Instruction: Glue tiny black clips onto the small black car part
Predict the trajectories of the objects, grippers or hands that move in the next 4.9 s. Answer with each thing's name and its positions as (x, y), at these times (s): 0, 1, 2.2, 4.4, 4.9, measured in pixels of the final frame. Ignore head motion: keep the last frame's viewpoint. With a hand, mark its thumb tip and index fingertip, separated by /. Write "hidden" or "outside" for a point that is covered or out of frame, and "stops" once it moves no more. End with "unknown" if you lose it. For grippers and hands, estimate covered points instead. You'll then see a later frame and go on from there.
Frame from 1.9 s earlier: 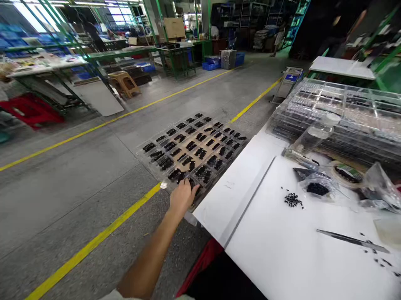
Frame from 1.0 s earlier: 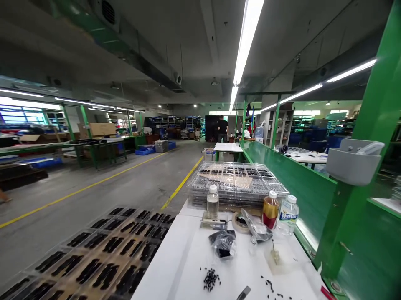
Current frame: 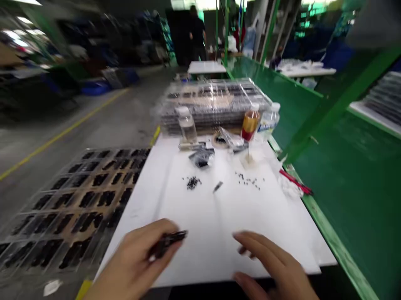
black toy car chassis: (172, 238) (247, 215) (252, 232) stops
black toy car chassis: (161, 247) (195, 218) stops
left hand: (179, 240)/(179, 236) (242, 247)/(248, 230) (249, 261)/(253, 245) (240, 249)/(246, 241) (243, 249)/(246, 243)
right hand: (231, 269)/(237, 231) (277, 169)/(287, 163) unknown

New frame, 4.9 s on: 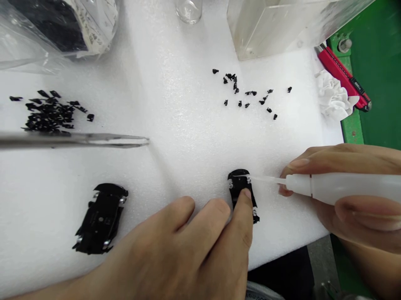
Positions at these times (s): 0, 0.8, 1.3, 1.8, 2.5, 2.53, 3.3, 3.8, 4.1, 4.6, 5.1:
black toy car chassis: (243, 196) (242, 194) (246, 192) (230, 205) (243, 195) (244, 196) (240, 200) (229, 207) (233, 208) (235, 207) (236, 205)
metal tweezers: (69, 141) (69, 141) (69, 141) hidden (55, 137) (52, 139) (61, 141) hidden (342, 293) (324, 293) (317, 296)
white glue bottle with long nozzle: hidden (369, 34) (338, 53) stops
tiny black clip: hidden hidden hidden hidden hidden hidden outside (160, 178) hidden hidden hidden
left hand: (229, 233)/(236, 227) (243, 223)/(242, 221) (242, 223)/(234, 231) (251, 272)/(239, 230) (242, 243)/(241, 233) (242, 243)/(242, 234) (244, 252)/(249, 235) (250, 285)/(242, 240) (241, 293)/(240, 259) (233, 298)/(234, 272) (234, 291)/(232, 271)

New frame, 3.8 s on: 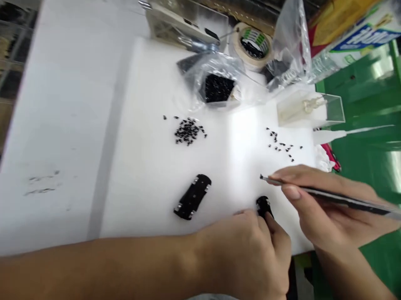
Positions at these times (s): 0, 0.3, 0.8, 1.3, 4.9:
metal tweezers: (332, 197) (336, 247) (330, 242) (327, 240) (370, 200)
left hand: (283, 255)/(272, 233) (276, 261)/(270, 246) (270, 266)/(266, 254) (267, 266)/(263, 255) unknown
right hand: (275, 186)/(279, 178) (281, 222)/(286, 214) (279, 217)/(283, 209) (282, 218)/(284, 212) (312, 179)/(318, 172)

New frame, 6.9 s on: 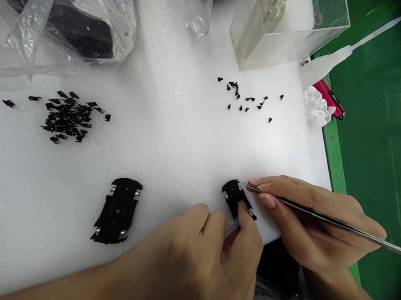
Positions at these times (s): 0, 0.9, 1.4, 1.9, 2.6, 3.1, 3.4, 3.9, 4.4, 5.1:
metal tweezers: (321, 216) (319, 218) (316, 216) (318, 217) (318, 224) (317, 220) (317, 220) (316, 217) (315, 215) (316, 220)
left hand: (241, 249)/(240, 233) (234, 239)/(238, 234) (235, 248)/(241, 234) (236, 244)/(243, 231) (237, 244)/(243, 233) (233, 250)/(242, 238) (235, 245)/(242, 232) (234, 241)/(243, 231) (234, 247)/(245, 233) (234, 246)/(242, 239)

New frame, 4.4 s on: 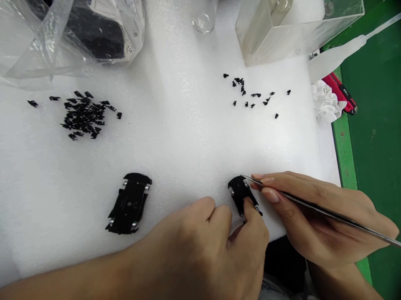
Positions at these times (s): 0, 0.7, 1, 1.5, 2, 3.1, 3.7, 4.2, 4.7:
metal tweezers: (323, 210) (324, 215) (324, 212) (315, 231) (314, 231) (324, 201) (324, 209) (333, 200) (186, 131)
left hand: (240, 241)/(250, 229) (240, 240)/(247, 234) (239, 237)/(248, 227) (236, 248)/(242, 250) (239, 249)/(246, 237) (239, 246)/(248, 228) (239, 244)/(244, 233) (242, 243)/(242, 237) (235, 227)/(231, 237)
right hand: (267, 191)/(270, 179) (268, 195)/(266, 184) (269, 192)/(273, 179) (262, 206)/(252, 200) (258, 203)/(252, 197) (266, 189)/(271, 176) (265, 191)/(265, 181) (286, 192)/(293, 171) (190, 141)/(171, 100)

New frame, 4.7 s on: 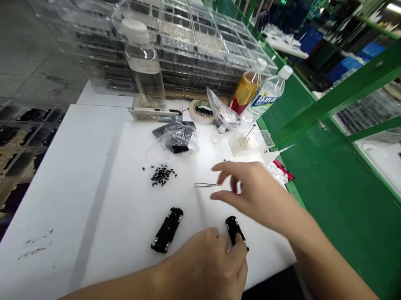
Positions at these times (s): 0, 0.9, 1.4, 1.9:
thin needle applicator with black end: (249, 132) (262, 188) (270, 222) (265, 220)
left hand: (233, 258)/(230, 265) (235, 258)/(227, 269) (241, 272)/(238, 266) (243, 272)/(241, 265)

